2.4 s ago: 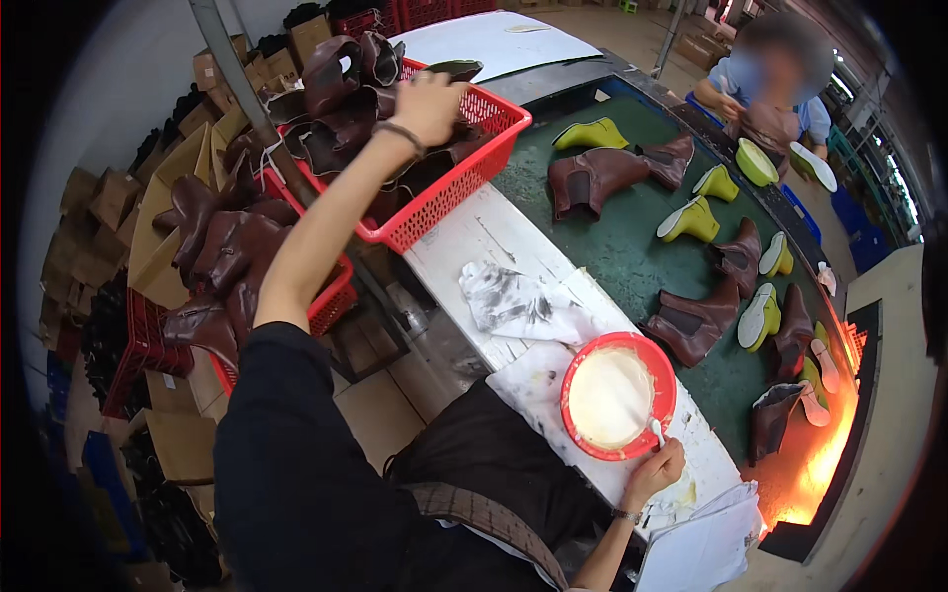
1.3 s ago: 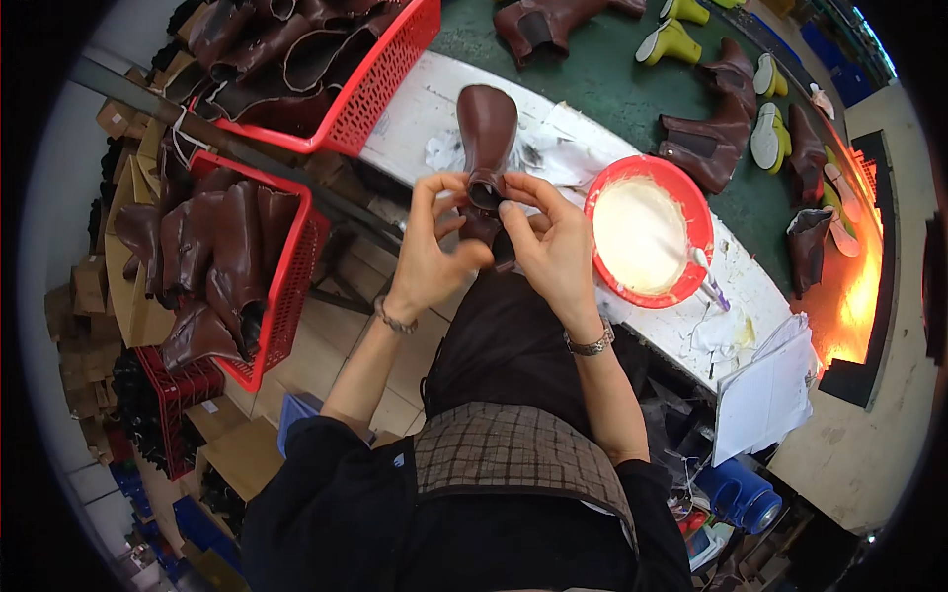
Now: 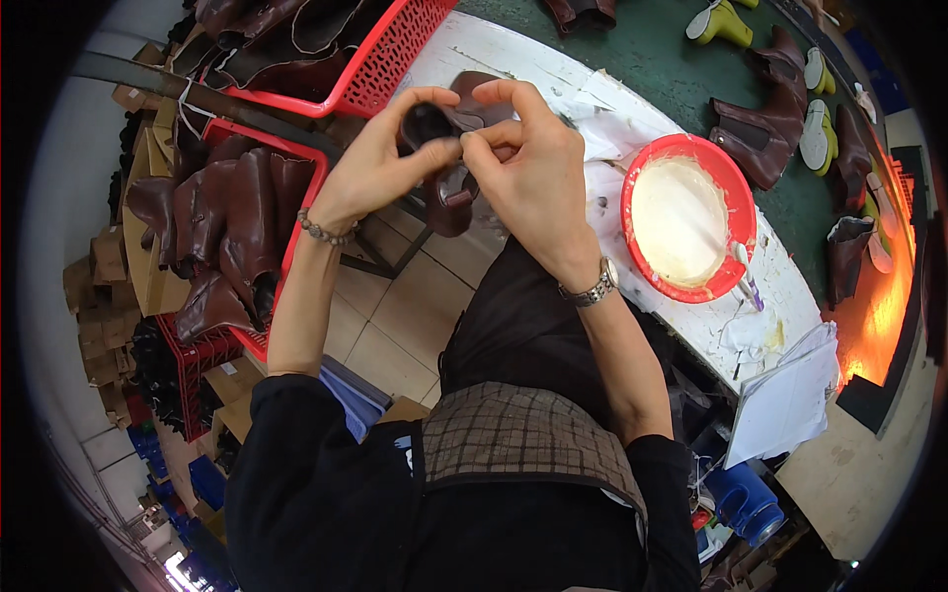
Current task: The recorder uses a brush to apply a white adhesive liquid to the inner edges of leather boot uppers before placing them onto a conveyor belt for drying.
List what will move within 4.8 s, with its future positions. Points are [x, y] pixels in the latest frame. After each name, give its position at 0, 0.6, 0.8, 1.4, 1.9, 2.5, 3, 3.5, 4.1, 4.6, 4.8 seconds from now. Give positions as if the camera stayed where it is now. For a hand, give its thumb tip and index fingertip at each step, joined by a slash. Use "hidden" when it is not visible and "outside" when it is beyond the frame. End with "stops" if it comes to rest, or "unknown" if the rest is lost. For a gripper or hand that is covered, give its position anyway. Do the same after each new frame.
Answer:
brown leather boot upper: [453, 148] [465, 148] [496, 124] [472, 111] [560, 178] [484, 128] [539, 163] [539, 166] [526, 112] [496, 76] [496, 81]
white and purple toothbrush: [748, 277] [748, 277] [748, 277] [748, 277] [748, 277] [748, 277] [748, 277] [748, 277] [752, 265] [756, 256] [729, 230]
left hand: [438, 154]/[456, 106] [440, 176]/[474, 134] [439, 168]/[432, 94] [453, 118]/[444, 84] [496, 207]/[471, 82] [484, 93]/[492, 67] [461, 130]/[447, 76] [527, 131]/[527, 94] [453, 67]/[434, 31] [443, 44]/[432, 18] [523, 31]/outside
right hand: [477, 137]/[484, 99] [551, 166]/[579, 146] [563, 177]/[596, 164] [594, 182]/[621, 147] [618, 141]/[619, 102] [656, 167]/[650, 112] [585, 136]/[589, 119] [577, 121]/[566, 114] [740, 179]/[750, 163] [758, 298]/[761, 280] [745, 256]/[748, 243]

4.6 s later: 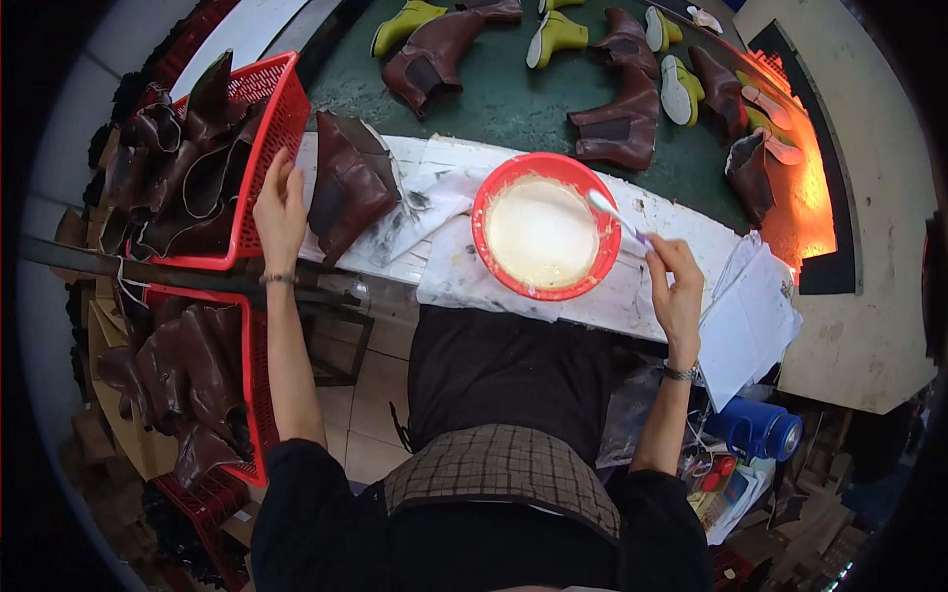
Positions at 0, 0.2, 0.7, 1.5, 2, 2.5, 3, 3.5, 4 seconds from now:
brown leather boot upper: [351, 181] [354, 184] [404, 237] [414, 205] [397, 195] [428, 190] [481, 196] [478, 145] [437, 150]
white and purple toothbrush: [625, 222] [584, 215] [622, 231] [578, 222] [619, 227] [584, 227] [617, 182] [569, 262] [589, 229]
left hand: [299, 172]/[286, 151] [357, 133]/[298, 120] [396, 219]/[400, 187] [411, 186]/[393, 139] [393, 275]/[359, 175] [383, 244]/[368, 185] [409, 250]/[389, 211] [448, 194]/[396, 145] [388, 201]/[362, 135]
right hand: [650, 255]/[646, 238] [614, 228]/[612, 216] [633, 247]/[637, 232] [597, 239]/[599, 223] [626, 242]/[632, 235] [602, 243]/[602, 227] [626, 205]/[633, 185] [580, 275]/[588, 254] [601, 239]/[604, 234]

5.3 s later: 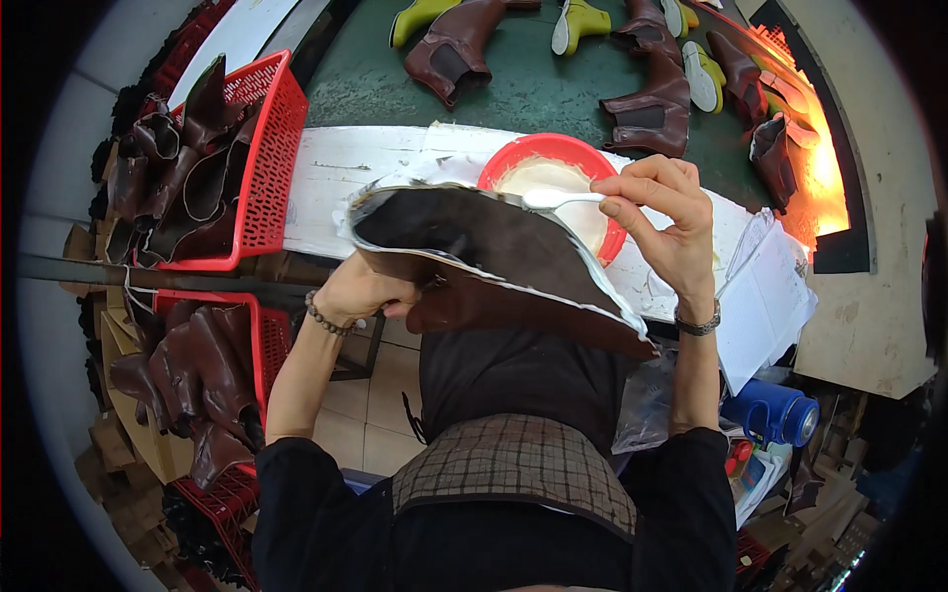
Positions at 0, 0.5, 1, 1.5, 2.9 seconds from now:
brown leather boot upper: [496, 269] [523, 308] [478, 300] [388, 187] [361, 8]
white and purple toothbrush: [582, 198] [565, 217] [593, 230] [634, 204] [666, 249]
left hand: [408, 292]/[442, 252] [440, 316]/[480, 289] [418, 279]/[436, 234] [344, 253]/[352, 229] [396, 40]/[404, 17]
right hand: [606, 207]/[606, 187] [593, 217]/[591, 198] [608, 235]/[610, 210] [642, 218]/[640, 209] [677, 233]/[665, 242]

